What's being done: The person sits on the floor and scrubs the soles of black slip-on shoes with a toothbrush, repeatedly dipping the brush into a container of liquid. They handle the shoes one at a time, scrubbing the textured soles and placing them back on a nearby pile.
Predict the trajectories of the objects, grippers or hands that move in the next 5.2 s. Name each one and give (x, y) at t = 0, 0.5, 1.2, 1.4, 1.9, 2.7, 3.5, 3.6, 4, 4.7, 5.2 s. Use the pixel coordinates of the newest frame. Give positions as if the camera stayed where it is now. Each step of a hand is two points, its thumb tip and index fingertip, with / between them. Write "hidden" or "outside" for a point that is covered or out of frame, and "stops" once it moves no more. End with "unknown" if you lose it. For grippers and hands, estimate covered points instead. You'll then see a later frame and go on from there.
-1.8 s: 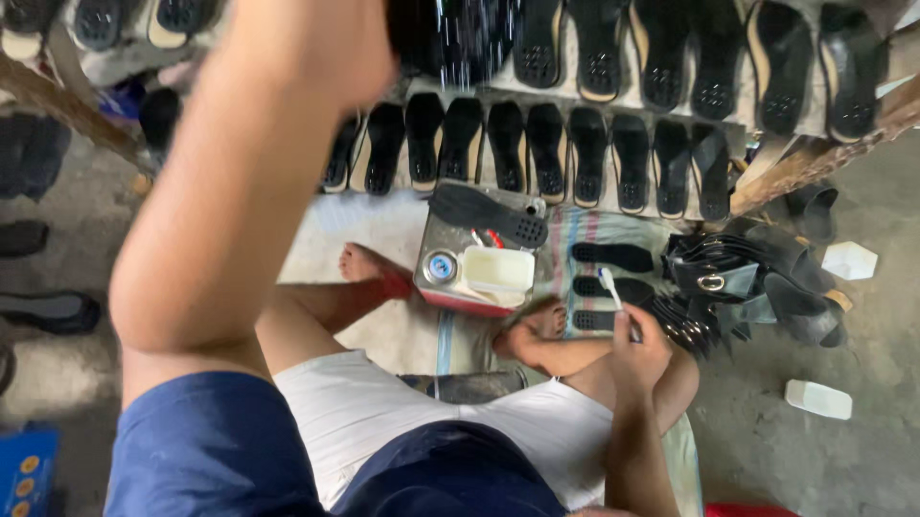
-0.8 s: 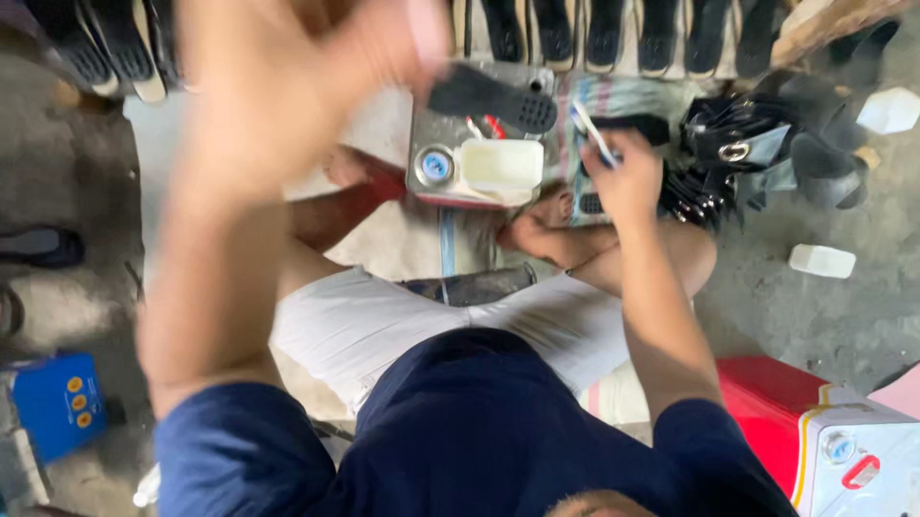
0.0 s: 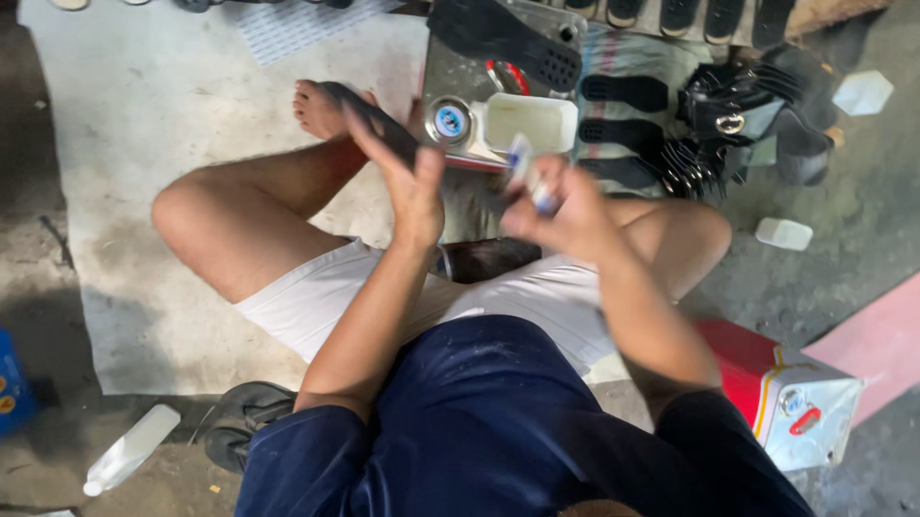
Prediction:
white and blue toothbrush: (529, 175) (562, 98) (537, 205) (545, 177) (558, 162) (543, 223) (536, 235) (569, 149) (576, 105) (522, 245) (513, 255)
black rubber sole: (377, 124) (425, 245) (471, 242) (479, 246) (474, 254) (448, 242) (433, 222) (438, 225) (456, 227) (494, 208) (492, 191)
left hand: (421, 149)/(366, 98) (405, 214)/(456, 193) (371, 198)/(481, 158) (378, 204)/(488, 163) (364, 214)/(498, 190) (325, 218)/(466, 191) (360, 182)/(447, 168) (383, 186)/(454, 177) (371, 193)/(465, 182) (382, 185)/(494, 166) (372, 192)/(475, 144)
right hand: (517, 218)/(527, 178) (582, 116)/(575, 104) (547, 218)/(548, 200) (552, 198)/(553, 183) (577, 187)/(574, 172) (562, 229)/(560, 219) (559, 224)/(555, 221) (586, 170)/(582, 162) (602, 128)/(597, 117) (539, 231)/(537, 221) (528, 257)/(529, 250)

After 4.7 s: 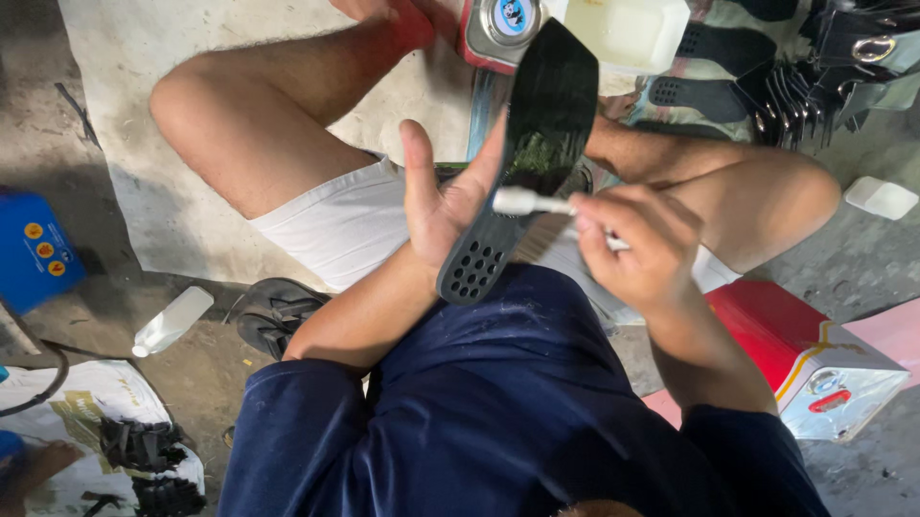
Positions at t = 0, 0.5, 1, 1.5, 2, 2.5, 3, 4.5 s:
white and blue toothbrush: (563, 210) (551, 221) (538, 229) (553, 223) (639, 22) (587, 180) (556, 213) (563, 214)
black rubber sole: (532, 158) (525, 139) (491, 132) (477, 125) (482, 125) (496, 94) (528, 111) (534, 107)
left hand: (396, 126)/(539, 107) (383, 135)/(516, 76) (331, 121)/(491, 81) (329, 115)/(469, 78) (343, 122)/(478, 89) (350, 122)/(480, 65) (374, 122)/(515, 81) (345, 117)/(519, 67)
right hand: (586, 193)/(586, 183) (568, 224)/(571, 217) (569, 215)/(567, 207) (581, 213)/(581, 207) (667, 33)/(660, 21) (599, 183)/(597, 169) (577, 206)/(580, 198) (590, 215)/(586, 201)

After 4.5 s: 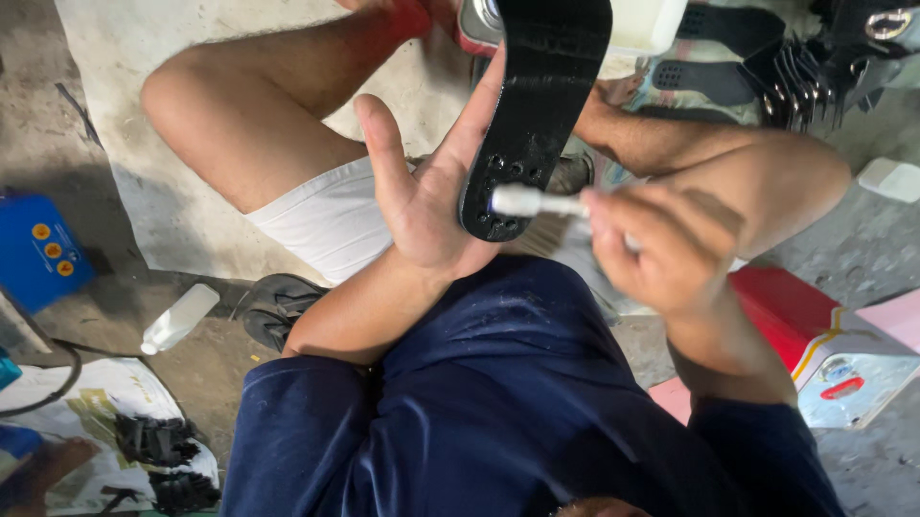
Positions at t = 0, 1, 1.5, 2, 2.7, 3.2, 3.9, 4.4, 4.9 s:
white and blue toothbrush: (568, 207) (750, 90) (721, 80) outside outside (695, 14) (689, 85) (608, 125) (636, 112)
black rubber sole: hidden outside outside outside outside (395, 166) (451, 191) (524, 225) (532, 228)
right hand: (595, 209)/(591, 194) (750, 112)/(763, 96) (731, 102)/(739, 85) outside outside (698, 51)/(709, 22) (708, 107)/(705, 84) (614, 156)/(619, 129) (646, 142)/(650, 119)

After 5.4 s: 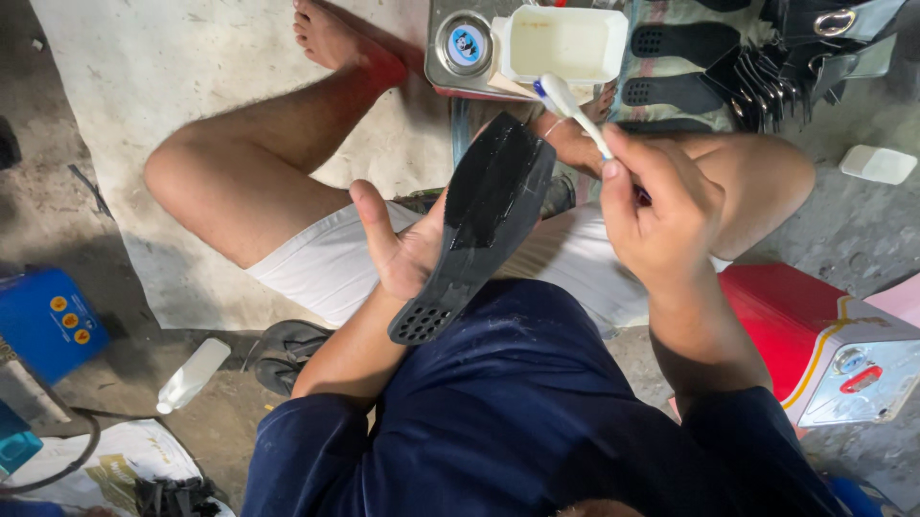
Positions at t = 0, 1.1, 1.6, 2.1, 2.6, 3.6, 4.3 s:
white and blue toothbrush: (595, 136) (576, 233) (591, 28) (546, 166) (545, 140) (548, 190) (544, 202)
black rubber sole: (479, 225) (462, 191) (466, 177) (491, 156) (513, 183) (494, 159) (528, 186)
left hand: (343, 195)/(496, 159) (365, 160)/(462, 140) (353, 165)/(462, 129) (343, 155)/(474, 110) (365, 177)/(506, 128) (334, 164)/(476, 102) (409, 135)/(545, 135)
right hand: (612, 169)/(607, 139) (602, 204)/(596, 202) (622, 45)/(614, 37) (567, 175)/(562, 159) (571, 156)/(564, 142) (565, 191)/(565, 181) (551, 173)/(527, 146)

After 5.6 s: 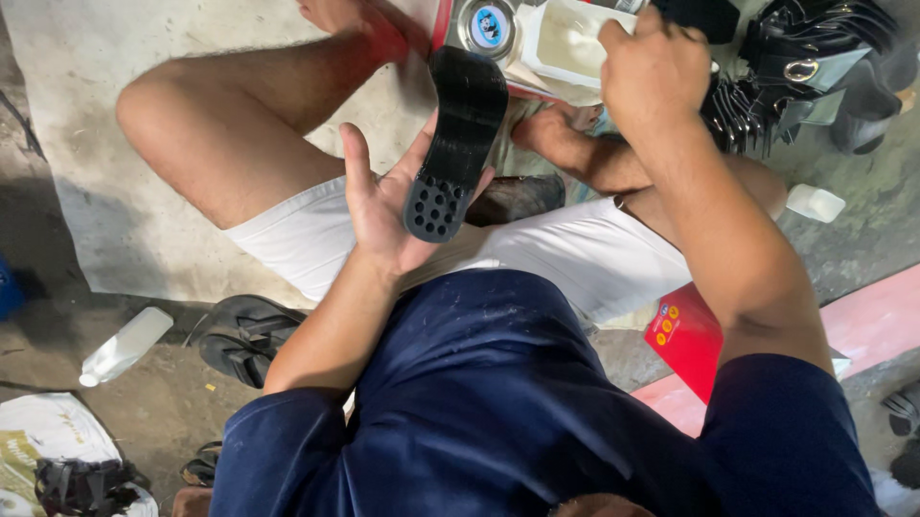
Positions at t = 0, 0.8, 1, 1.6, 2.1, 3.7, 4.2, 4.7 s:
white and blue toothbrush: (604, 42) (544, 186) (529, 232) (571, 231) (539, 274) (630, 179) (825, 208) (692, 217)
black rubber sole: (459, 141) (513, 123) (515, 128) (509, 140) (508, 138) hidden hidden hidden
left hand: (331, 134)/(458, 103) (381, 138)/(501, 93) (382, 135)/(513, 103) (363, 134)/(503, 104) (347, 134)/(496, 92) unknown
right hand: (618, 55)/(616, 43) (556, 199)/(555, 185) (550, 220)/(549, 210) (582, 230)/(576, 226) (559, 268)/(557, 259) (630, 194)/(639, 179) (782, 218)/(780, 209) (681, 192)/(680, 208)

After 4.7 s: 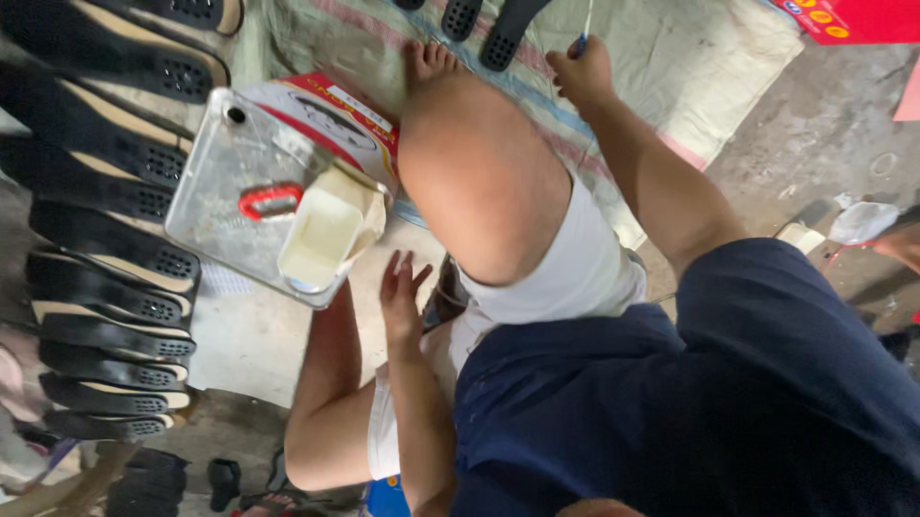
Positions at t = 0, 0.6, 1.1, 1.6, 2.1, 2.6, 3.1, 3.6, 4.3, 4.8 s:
white and blue toothbrush: (585, 26) outside outside outside outside outside outside outside outside outside
black rubber sole: (408, 4) (408, 4) (408, 4) (408, 4) (408, 4) (408, 4) (408, 4) hidden hidden outside
black rubber sole: (461, 16) (461, 16) (461, 16) (461, 16) outside outside outside outside outside outside
black rubber sole: (513, 29) (513, 29) outside outside outside outside outside outside outside outside
left hand: (406, 263)/(398, 249) (464, 234)/(451, 232) (468, 236)/(457, 231) (471, 223)/(476, 222) (468, 217)/(470, 216) (446, 204)/(447, 205) (436, 221)/(431, 217) (435, 215)/(434, 205) (441, 220)/(441, 206) (435, 204)/(438, 205)
right hand: (536, 38)/(564, 39) (488, 14)/(537, 1) outside outside outside outside outside outside outside outside

